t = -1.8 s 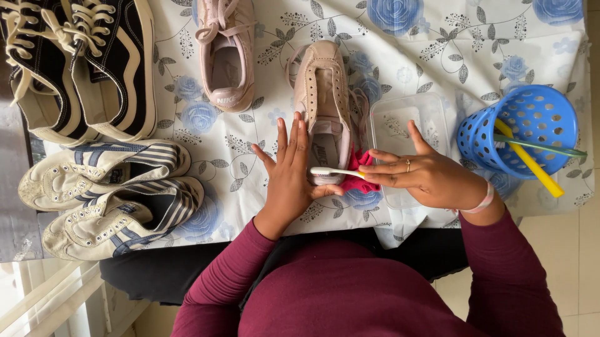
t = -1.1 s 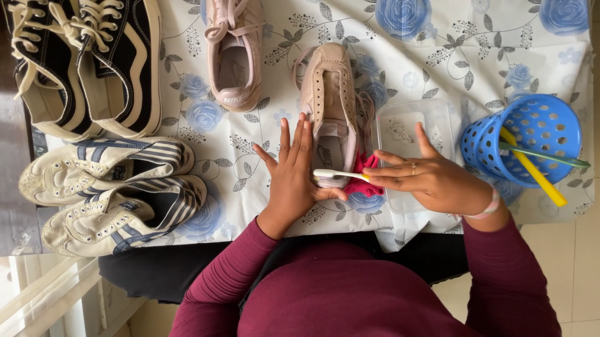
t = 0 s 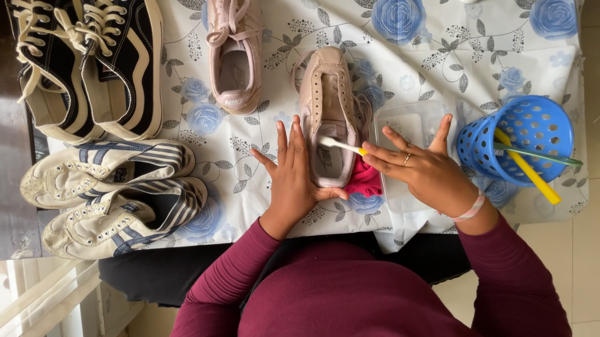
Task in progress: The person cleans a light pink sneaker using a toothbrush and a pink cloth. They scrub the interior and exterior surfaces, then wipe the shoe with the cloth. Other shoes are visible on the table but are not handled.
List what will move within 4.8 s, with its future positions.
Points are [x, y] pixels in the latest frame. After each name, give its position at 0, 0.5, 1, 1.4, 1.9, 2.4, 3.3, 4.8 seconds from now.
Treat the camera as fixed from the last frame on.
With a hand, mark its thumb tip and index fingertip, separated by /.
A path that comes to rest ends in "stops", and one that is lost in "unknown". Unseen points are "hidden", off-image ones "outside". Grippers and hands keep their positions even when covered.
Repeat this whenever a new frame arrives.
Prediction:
white and yellow toothbrush: [366, 153] [359, 160] [424, 158] [411, 160] [430, 164] [425, 166] stops
bright pink cloth: [365, 178] [365, 178] [365, 178] [365, 178] [365, 178] [381, 187] [330, 165] [331, 166]
left hand: [351, 201]/[297, 127] [352, 199]/[298, 129] [406, 202]/[399, 150] [424, 209]/[410, 153] [387, 220]/[381, 148] [373, 185]/[371, 189] [313, 150]/[319, 133] [331, 176]/[325, 163]
right hand: [415, 162]/[364, 161] [404, 170]/[362, 165] [457, 188]/[441, 162] [441, 189]/[436, 162] [461, 193]/[453, 171] [422, 201]/[418, 182] [338, 175]/[337, 148] [338, 173]/[334, 165]

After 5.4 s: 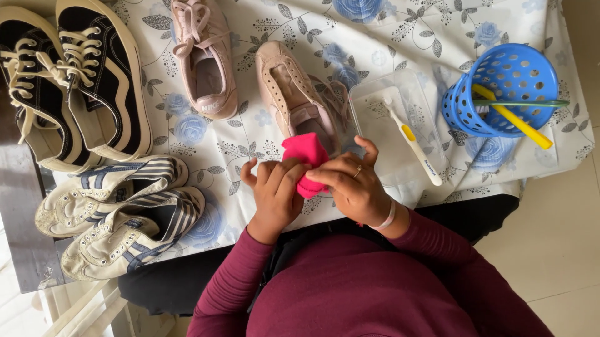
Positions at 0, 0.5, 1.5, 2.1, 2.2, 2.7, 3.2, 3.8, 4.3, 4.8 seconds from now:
unlaced light pink sneaker: [294, 101] [294, 101] [296, 105] [308, 108] [312, 109] [320, 118] [322, 114] [323, 108] [323, 108] [327, 112]
bright pink cloth: [307, 162] [302, 176] [272, 183] [277, 180] [276, 179] [283, 151] [283, 163] stops
left hand: [304, 175]/[307, 165] [310, 184]/[297, 190] [342, 173]/[299, 127] [319, 168]/[280, 134] [321, 166]/[283, 134] [282, 172]/[278, 150] [334, 195]/[314, 137] [368, 207]/[353, 148] [397, 186]/[388, 138] [400, 188]/[376, 131]
right hand: [325, 169]/[307, 173] [311, 187]/[303, 167] [310, 171]/[337, 124] [331, 174]/[314, 159] [330, 173]/[315, 161] [328, 188]/[313, 183] [325, 187]/[319, 155] [352, 186]/[344, 150] [407, 171]/[412, 132] [442, 171]/[430, 148]

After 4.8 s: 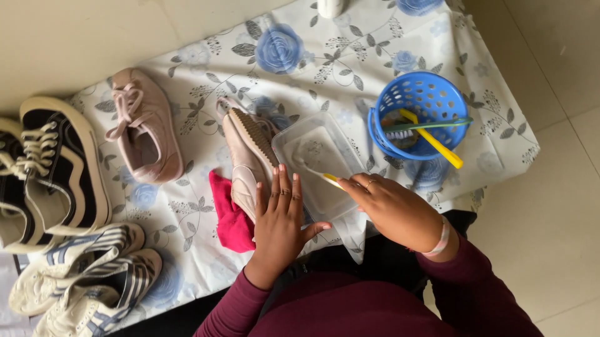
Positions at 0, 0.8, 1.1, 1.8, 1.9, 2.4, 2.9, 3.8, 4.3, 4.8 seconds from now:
white and yellow toothbrush: [335, 181] [341, 168] [334, 171] [333, 178] [327, 193] [327, 192] [325, 186] [328, 181] [314, 193] [312, 200]
left hand: [331, 227]/[296, 176] [334, 228]/[292, 175] [335, 226]/[292, 176] [337, 226]/[293, 176] [336, 225]/[293, 175] [336, 225]/[293, 175] [336, 225]/[294, 175] [325, 216]/[293, 175] [297, 207]/[293, 176] [328, 224]/[292, 175]
right hand: [362, 207]/[344, 187] [355, 178]/[347, 162] [361, 194]/[336, 173] [360, 214]/[333, 191] [353, 221]/[323, 206] [345, 221]/[323, 204] [345, 220]/[321, 205] [321, 232]/[310, 221] [311, 243]/[304, 235] [316, 244]/[300, 242]

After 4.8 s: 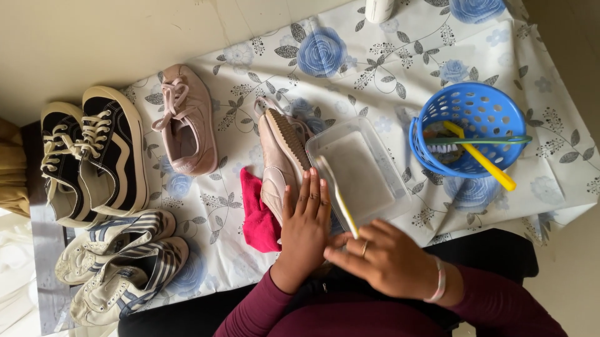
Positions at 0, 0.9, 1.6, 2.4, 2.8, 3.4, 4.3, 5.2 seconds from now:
unlaced light pink sneaker: [283, 164] [287, 168] [283, 174] [284, 174] [276, 178] [274, 177] [273, 177] [279, 174]
white and yellow toothbrush: [343, 208] [354, 172] [332, 198] [326, 195] [335, 181] [335, 188] [336, 193] [334, 170]
left hand: [357, 235]/[323, 181] [329, 250]/[290, 179] [322, 238]/[270, 179] [324, 239]/[274, 177] [306, 238]/[268, 182] [305, 241]/[262, 182] [304, 241]/[262, 182] [310, 242]/[267, 180]
right hand: [343, 254]/[327, 250] [388, 206]/[386, 161] [370, 212]/[348, 210] [359, 217]/[331, 199] [353, 203]/[341, 171] [363, 170]/[329, 182] [367, 170]/[331, 187] [357, 164]/[332, 166]

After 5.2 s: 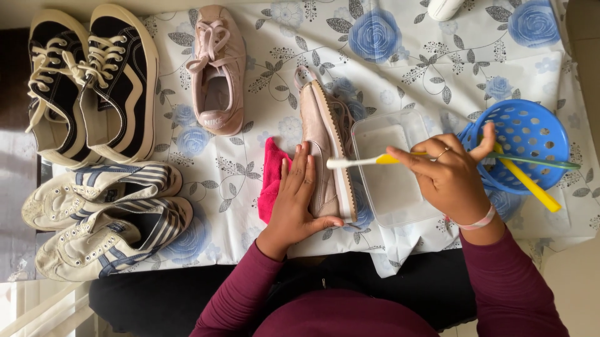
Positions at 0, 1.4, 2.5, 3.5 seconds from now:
right hand: [414, 158]/[389, 154] [406, 156]/[389, 145] [406, 158]/[384, 146] [401, 167]/[380, 158]

